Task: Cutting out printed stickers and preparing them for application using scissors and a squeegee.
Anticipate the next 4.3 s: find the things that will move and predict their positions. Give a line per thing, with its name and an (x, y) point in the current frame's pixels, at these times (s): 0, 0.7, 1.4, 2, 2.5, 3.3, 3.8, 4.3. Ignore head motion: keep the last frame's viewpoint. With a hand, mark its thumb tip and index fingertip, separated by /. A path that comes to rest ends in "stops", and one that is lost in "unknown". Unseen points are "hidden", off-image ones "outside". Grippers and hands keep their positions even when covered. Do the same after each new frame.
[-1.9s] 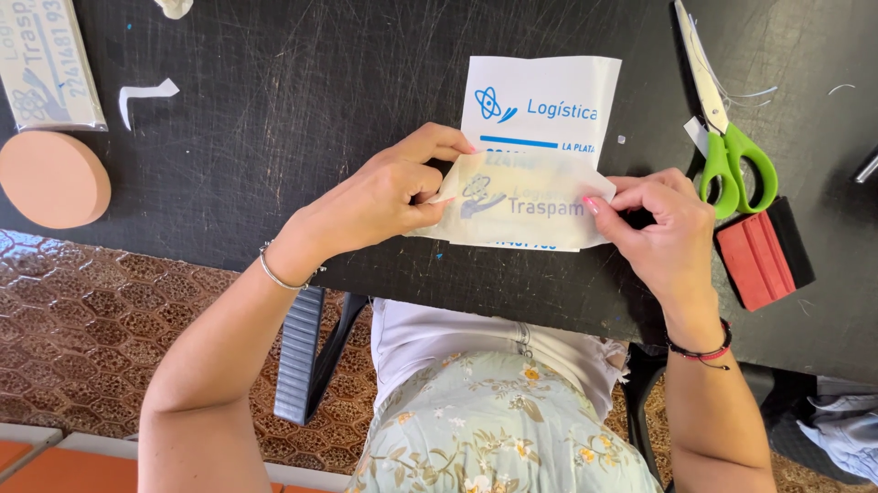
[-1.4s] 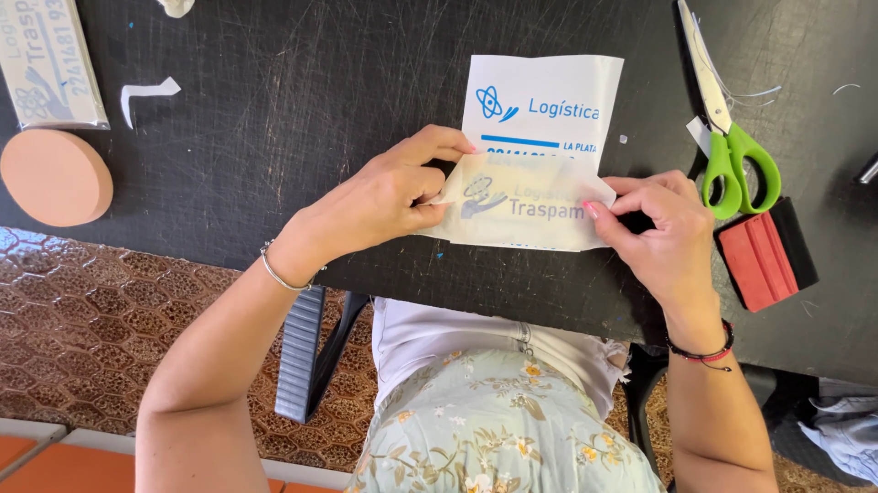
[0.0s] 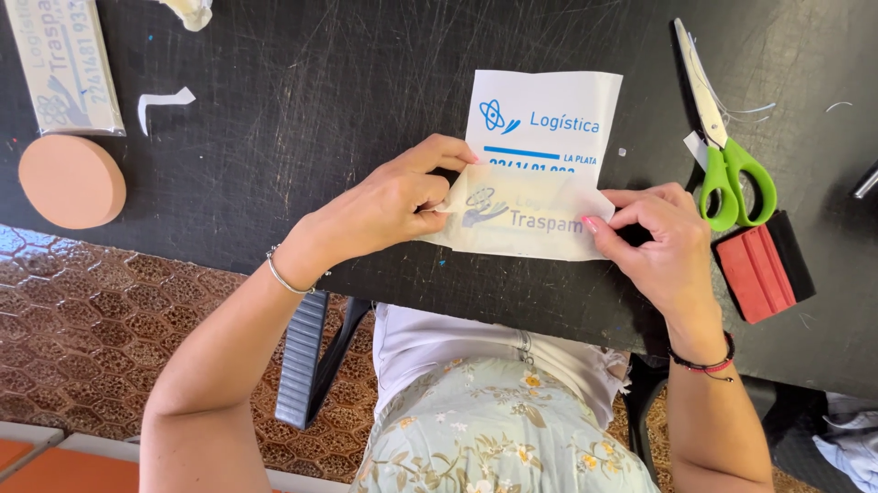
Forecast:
left hand: (442, 207)/(416, 220) (441, 210)/(413, 219) (453, 199)/(424, 211) (454, 194)/(419, 181) (468, 212)/(485, 203) (472, 228)/(500, 211) (471, 228)/(499, 211) (523, 274)/(529, 217)

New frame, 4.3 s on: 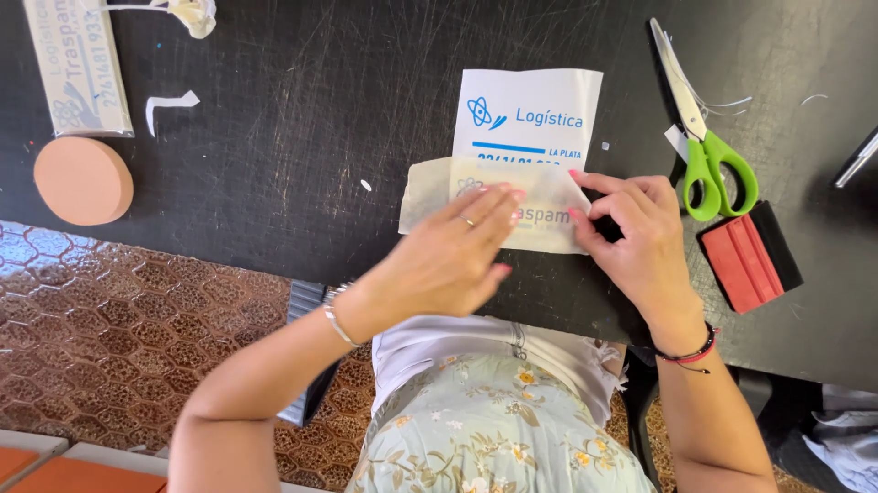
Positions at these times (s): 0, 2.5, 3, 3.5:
translucent transfer tape strip with Traspam lettering: (497, 205) (500, 226) stops
left hand: (509, 266)/(513, 210) (499, 289)/(475, 230) (498, 290)/(472, 230) (495, 282)/(473, 227)

